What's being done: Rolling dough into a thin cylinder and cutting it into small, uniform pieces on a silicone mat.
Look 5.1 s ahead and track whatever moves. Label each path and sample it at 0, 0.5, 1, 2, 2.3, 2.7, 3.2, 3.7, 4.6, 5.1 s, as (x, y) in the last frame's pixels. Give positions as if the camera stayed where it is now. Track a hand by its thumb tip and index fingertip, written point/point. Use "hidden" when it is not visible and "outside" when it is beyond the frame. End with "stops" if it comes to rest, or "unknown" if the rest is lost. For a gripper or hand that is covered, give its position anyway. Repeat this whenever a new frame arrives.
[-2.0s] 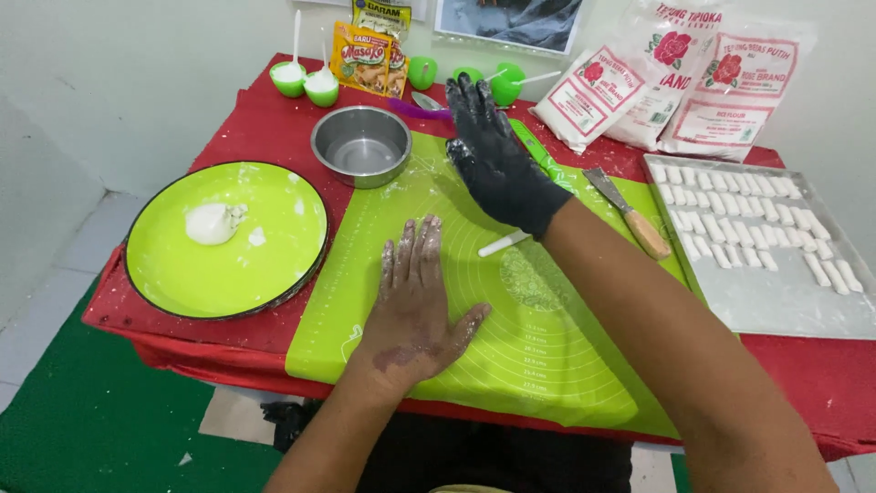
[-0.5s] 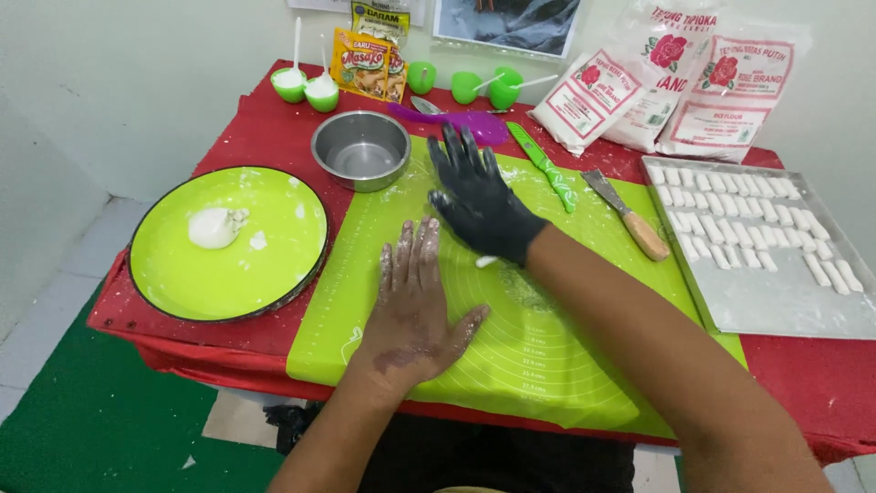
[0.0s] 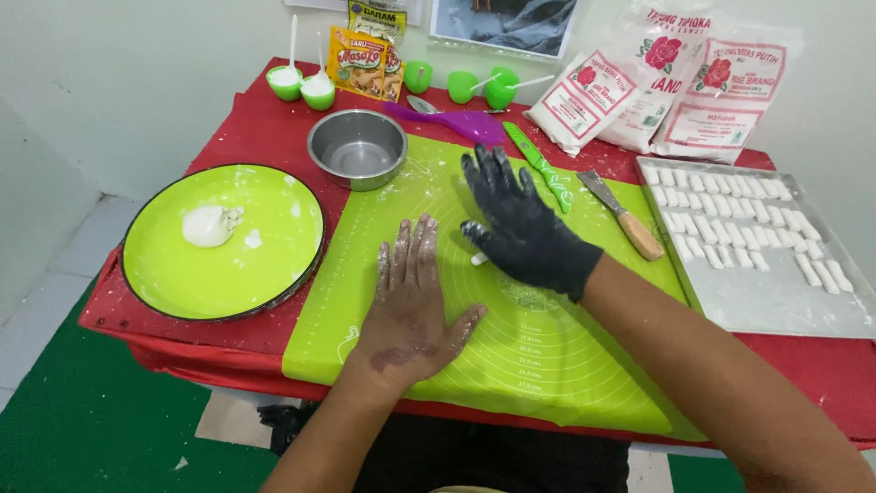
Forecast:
thin white dough rope: (480, 257) (472, 236) (471, 243) (469, 245) (469, 246) (480, 262) (499, 291) (499, 292) (500, 294) (496, 270)
left hand: (484, 306)/(432, 225) (485, 305)/(430, 221) (486, 305)/(429, 222) (500, 331)/(427, 222) (502, 331)/(427, 217) (500, 335)/(429, 222) (493, 345)/(416, 226) (497, 348)/(409, 224) (492, 349)/(416, 231) (493, 347)/(419, 232)
right hand: (463, 225)/(463, 160) (429, 164)/(427, 111) (468, 270)/(456, 210) (423, 215)/(418, 162) (428, 177)/(425, 132) (502, 349)/(480, 276) (495, 292)/(494, 212) (404, 202)/(405, 155) (527, 364)/(509, 287) (475, 287)/(466, 220)

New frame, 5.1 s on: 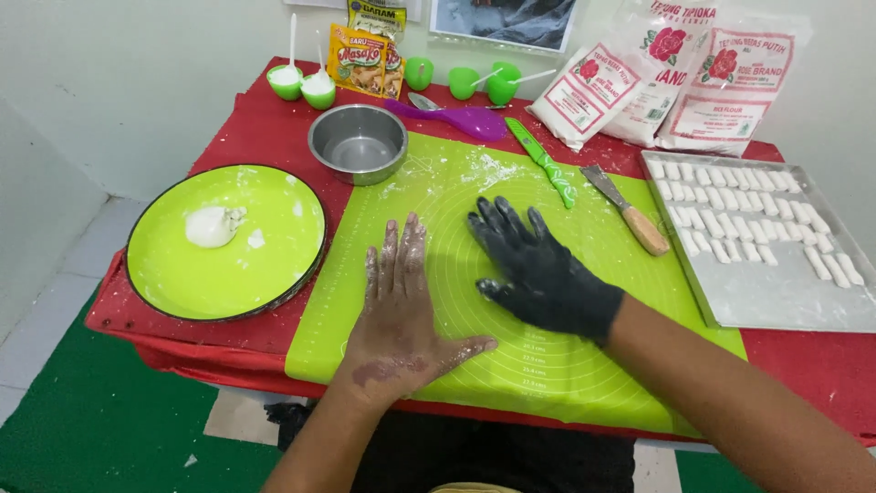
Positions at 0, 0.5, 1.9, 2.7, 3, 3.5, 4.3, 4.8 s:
thin white dough rope: (499, 266) (497, 248) hidden (498, 264) (497, 264) (489, 242) (507, 283) (531, 234)
left hand: (496, 343)/(421, 228) (497, 345)/(420, 227) (498, 349)/(394, 220) (496, 337)/(437, 240) (495, 337)/(439, 241) (495, 337)/(431, 235) (498, 351)/(421, 227) (495, 358)/(407, 243)
right hand: (477, 283)/(467, 216) (464, 172)/(466, 118) (401, 192)/(408, 147) (514, 305)/(501, 229) (510, 254)/(503, 183) (451, 165)/(452, 125) (511, 326)/(504, 246) (415, 206)/(435, 155)

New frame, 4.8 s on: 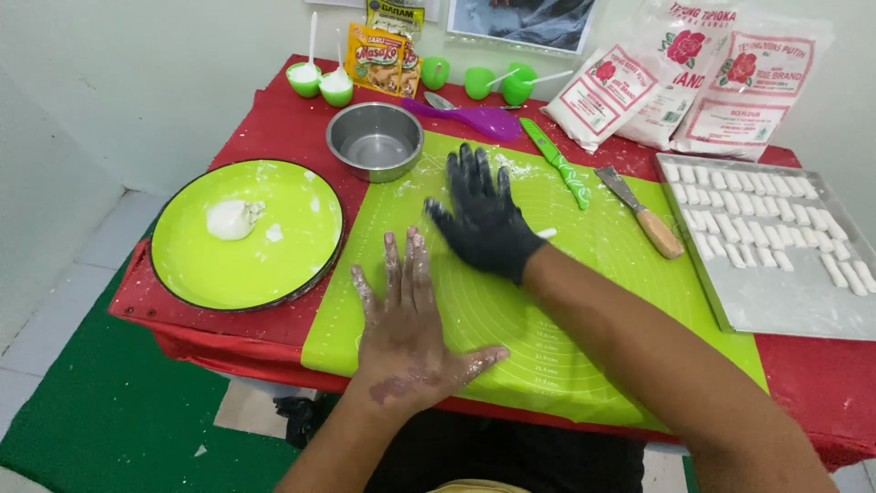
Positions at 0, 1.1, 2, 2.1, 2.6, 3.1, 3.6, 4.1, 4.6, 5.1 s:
thin white dough rope: (543, 234) (529, 262) (495, 240) (495, 240) (524, 254) (505, 259) (509, 249) (510, 247) (519, 243) (519, 243)
left hand: (505, 356)/(421, 240) (508, 322)/(451, 220) (512, 324)/(440, 220) (512, 325)/(442, 220) (508, 324)/(442, 223) (511, 326)/(443, 222) (511, 325)/(443, 221) (507, 321)/(483, 240) (508, 322)/(479, 247) (504, 320)/(463, 239)
right hand: (429, 204)/(449, 154) (538, 268)/(538, 187) (481, 199)/(476, 150) (501, 253)/(491, 196) (579, 242)/(572, 180) (491, 216)/(479, 168) (491, 177)/(482, 138) (548, 238)/(521, 218) (562, 219)/(550, 196) (636, 217)/(640, 213)

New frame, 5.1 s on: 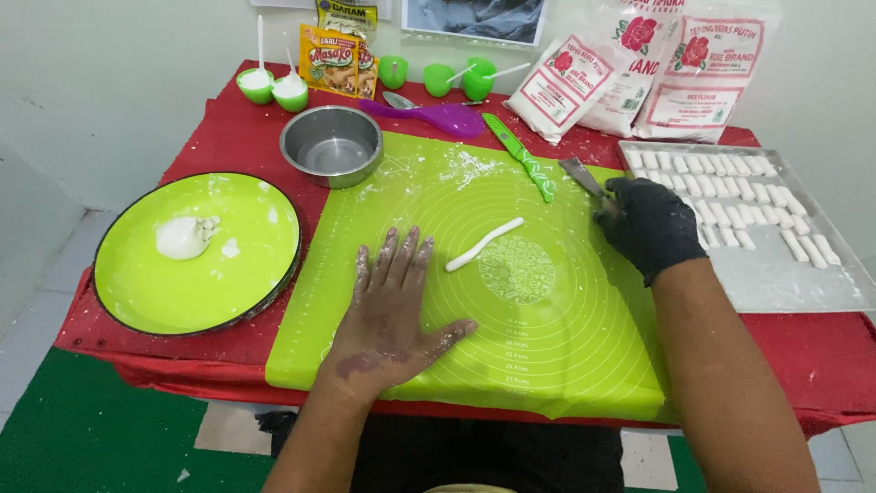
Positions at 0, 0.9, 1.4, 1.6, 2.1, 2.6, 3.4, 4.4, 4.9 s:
metal scraper with wooden handle: (600, 194) (577, 174) (559, 174) (556, 174) (534, 179) (597, 166) (477, 222) (527, 198) (510, 206)
right hand: (602, 207)/(606, 203) (566, 186)/(577, 174) (548, 181)/(557, 172) (544, 180)/(554, 176) (525, 190)/(537, 189) (586, 167)/(585, 158) (466, 231)/(473, 219) (514, 201)/(516, 195) (500, 216)/(506, 209)

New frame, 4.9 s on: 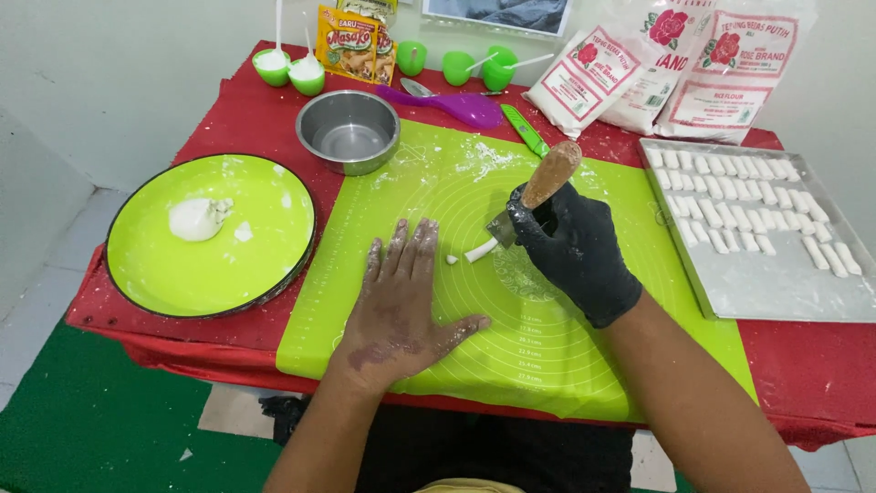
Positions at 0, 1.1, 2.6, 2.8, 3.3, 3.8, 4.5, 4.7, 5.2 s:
metal scraper with wooden handle: (530, 200) (518, 205) (534, 187) (539, 186) (642, 148) (629, 220) (624, 205) stops
small white dough bit: (548, 207) (548, 207) (548, 207) (548, 207) (548, 207) (548, 207) (550, 210) (542, 210) (516, 213)
small white dough bit: (452, 259) (452, 259) (452, 259) (452, 259) (452, 259) (452, 259) (456, 258) (457, 258) (488, 207)
left hand: (490, 316)/(435, 226) (490, 317)/(434, 226) (490, 318)/(435, 227) (489, 318)/(436, 226) (488, 317)/(433, 226) (487, 263)/(468, 181) (451, 256)/(455, 237) (453, 263)/(458, 250) (487, 215)/(487, 195)
right hand: (517, 209)/(523, 203) (504, 215)/(512, 212) (521, 195)/(532, 198) (523, 194)/(535, 187) (621, 150)/(630, 153) (604, 214)/(614, 201) (555, 209)/(543, 194) (557, 194)/(547, 183) (505, 219)/(509, 196)

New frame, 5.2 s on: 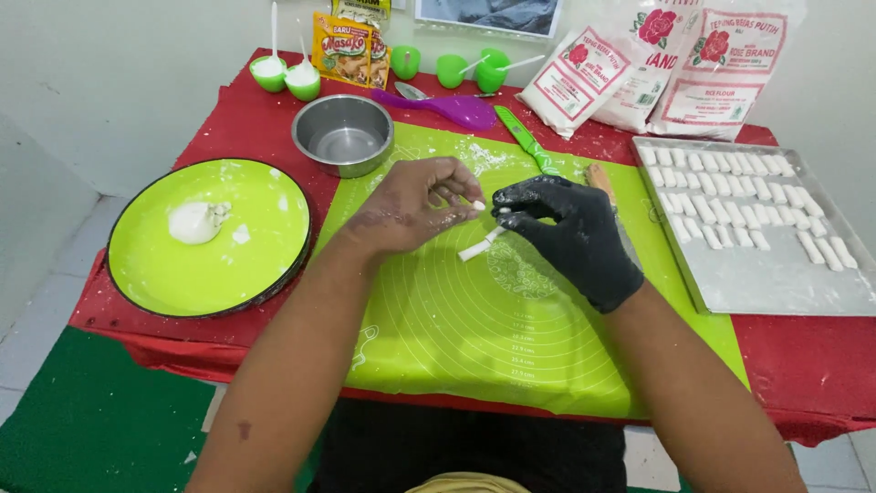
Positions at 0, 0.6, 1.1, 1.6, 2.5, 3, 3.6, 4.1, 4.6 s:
metal scraper with wooden handle: (608, 205) (608, 205) (608, 205) (608, 205) (608, 205) (616, 218) (624, 167) (596, 172) (589, 177)
small white dough bit: (479, 205) (491, 205) (503, 205) (498, 200) hidden hidden (223, 232) stops
left hand: (479, 214)/(479, 195) (488, 228)/(500, 173) (496, 214)/(495, 148) (496, 205)/(502, 171) (225, 235)/(229, 220) (357, 207)/(359, 177) (483, 182)/(489, 177) (492, 192)/(492, 193) (503, 195)/(490, 217)
right hand: (496, 217)/(499, 195) (497, 240)/(497, 227) (497, 217)/(507, 190) (500, 209)/(505, 200) (518, 193)/(512, 166) (594, 203)/(611, 185) (601, 172)/(610, 168) (570, 174)/(594, 167) (562, 174)/(585, 168)

